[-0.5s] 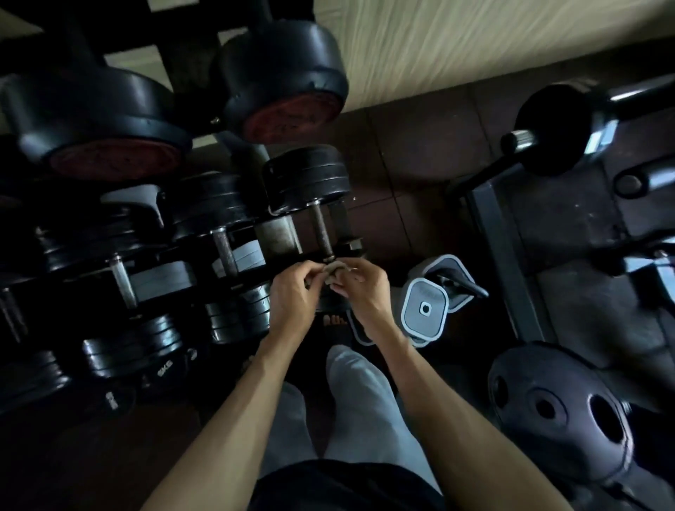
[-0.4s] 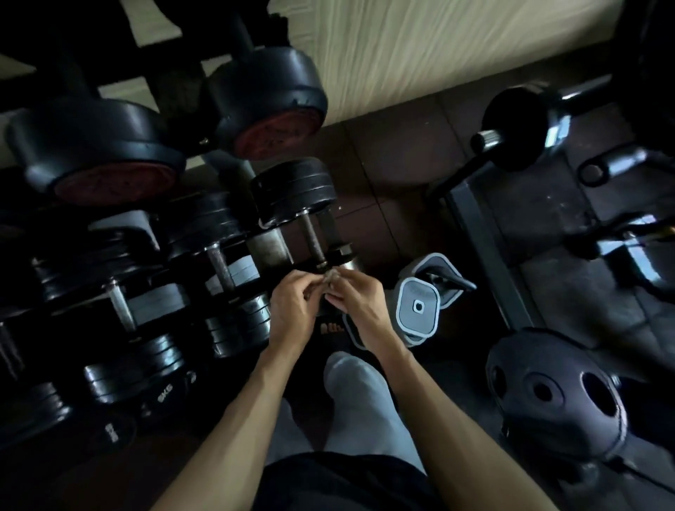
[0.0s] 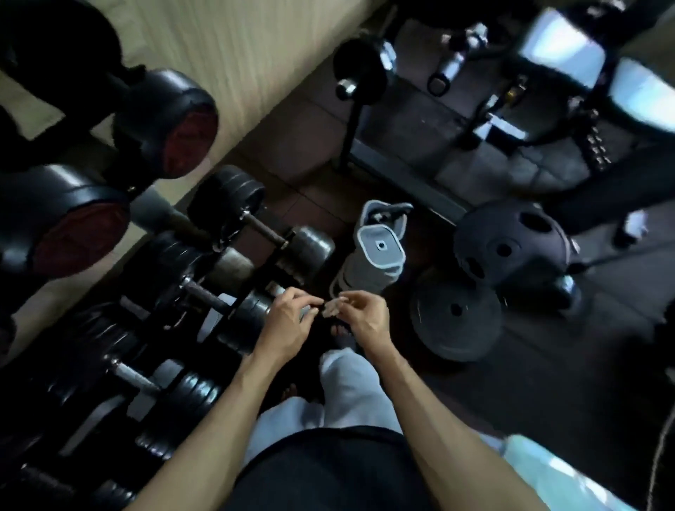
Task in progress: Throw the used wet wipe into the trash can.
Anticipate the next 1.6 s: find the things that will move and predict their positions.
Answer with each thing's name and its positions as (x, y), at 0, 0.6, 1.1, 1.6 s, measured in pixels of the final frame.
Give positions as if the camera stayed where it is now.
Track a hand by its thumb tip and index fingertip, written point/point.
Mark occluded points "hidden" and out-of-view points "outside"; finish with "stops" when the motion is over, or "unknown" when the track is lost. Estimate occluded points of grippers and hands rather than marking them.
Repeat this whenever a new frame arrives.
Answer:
crumpled white wet wipe: (331, 309) outside outside outside
left hand: (312, 311)/(321, 302) outside outside outside
right hand: (341, 311)/(338, 300) outside outside outside

